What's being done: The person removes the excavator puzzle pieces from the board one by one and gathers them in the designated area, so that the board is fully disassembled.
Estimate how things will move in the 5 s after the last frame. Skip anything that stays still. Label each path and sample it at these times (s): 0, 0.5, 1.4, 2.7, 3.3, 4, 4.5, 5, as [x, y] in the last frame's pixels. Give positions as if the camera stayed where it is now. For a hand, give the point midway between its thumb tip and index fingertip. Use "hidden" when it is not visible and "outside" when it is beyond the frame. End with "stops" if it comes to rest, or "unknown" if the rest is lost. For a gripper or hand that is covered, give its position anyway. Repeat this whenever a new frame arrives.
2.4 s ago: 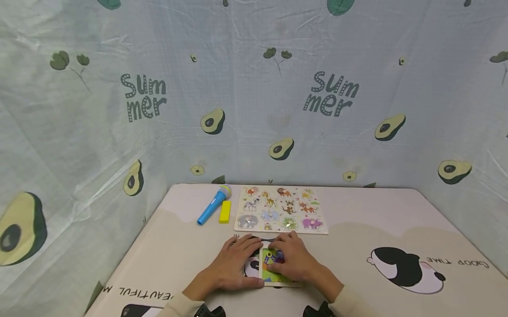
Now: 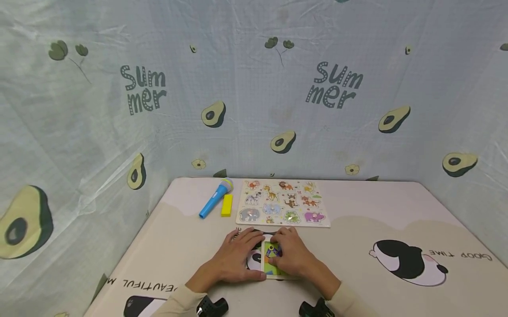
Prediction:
green puzzle piece with excavator arm: [270, 247] [270, 247] [270, 247] [271, 247] [271, 244] [293, 233] [307, 233] [309, 235]
right hand: [265, 251] [265, 253] [263, 252] [265, 247] [267, 242] [291, 229] [305, 230] [307, 232]

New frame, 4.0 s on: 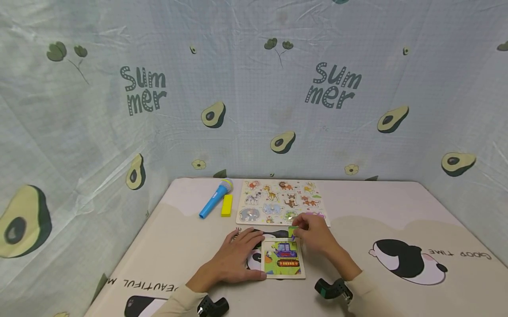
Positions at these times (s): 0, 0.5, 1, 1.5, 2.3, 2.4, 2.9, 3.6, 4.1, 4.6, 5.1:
green puzzle piece with excavator arm: [293, 232] [307, 233] stops
puzzle piece with purple cab window: [281, 247] [281, 247] [281, 247] [281, 247] [281, 247] [281, 247] [281, 245] [280, 245] [280, 245] [285, 238] [306, 228]
right hand: [291, 228] [305, 230] [307, 231] [306, 234] [285, 235] [281, 237] [271, 248] [270, 247] [271, 247] [277, 239] [301, 227]

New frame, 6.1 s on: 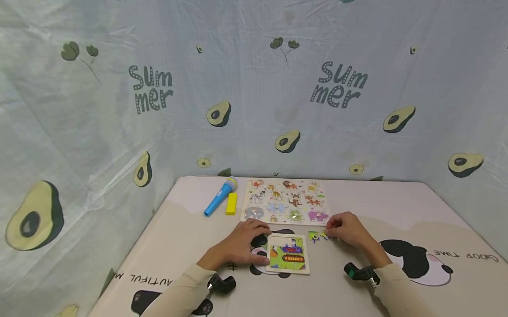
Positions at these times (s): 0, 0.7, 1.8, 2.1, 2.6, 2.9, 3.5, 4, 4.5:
green and purple corner puzzle piece: [298, 242] [298, 242] [298, 242] [298, 241] [299, 240] [299, 240] [298, 237] [305, 231] [328, 222]
right hand: [323, 231] [323, 232] [294, 234] [288, 245] [288, 248] [289, 245] [288, 240] [297, 232] [320, 224]

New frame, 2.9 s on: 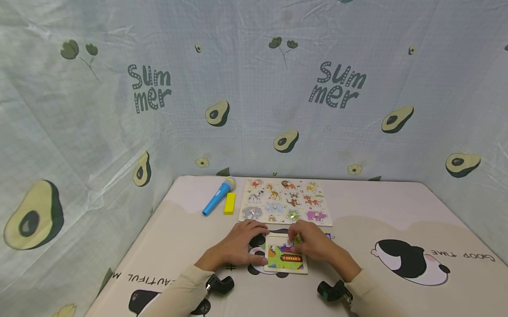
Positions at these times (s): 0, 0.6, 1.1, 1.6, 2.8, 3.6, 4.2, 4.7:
green and purple corner puzzle piece: [297, 240] [296, 237] [303, 230] [326, 222] [340, 233] stops
right hand: [287, 245] [286, 240] [295, 232] [318, 223] [333, 232] [333, 234] [331, 228] [301, 225]

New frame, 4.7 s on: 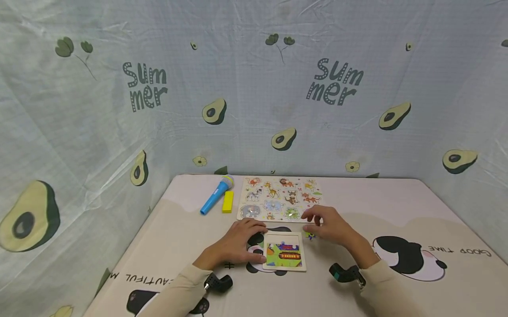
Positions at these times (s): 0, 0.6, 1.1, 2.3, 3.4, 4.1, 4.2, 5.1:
green puzzle piece with orange bucket: [272, 249] [271, 249] [272, 248] [280, 240] [311, 241] [311, 244] stops
right hand: [300, 223] [270, 246] [269, 249] [275, 240] [310, 240] [311, 243] [311, 244] [300, 240]

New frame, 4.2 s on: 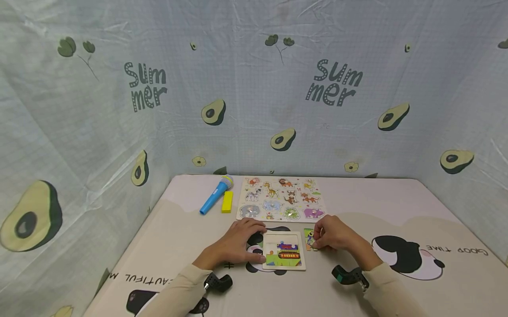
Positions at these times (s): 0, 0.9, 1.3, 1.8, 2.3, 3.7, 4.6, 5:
purple and red puzzle piece: [283, 249] [283, 249] [283, 249] [283, 248] [284, 246] [306, 235] [326, 245] [325, 244]
right hand: [311, 243] [300, 240] [281, 242] [275, 249] [275, 248] [299, 233] [320, 240] [321, 242]

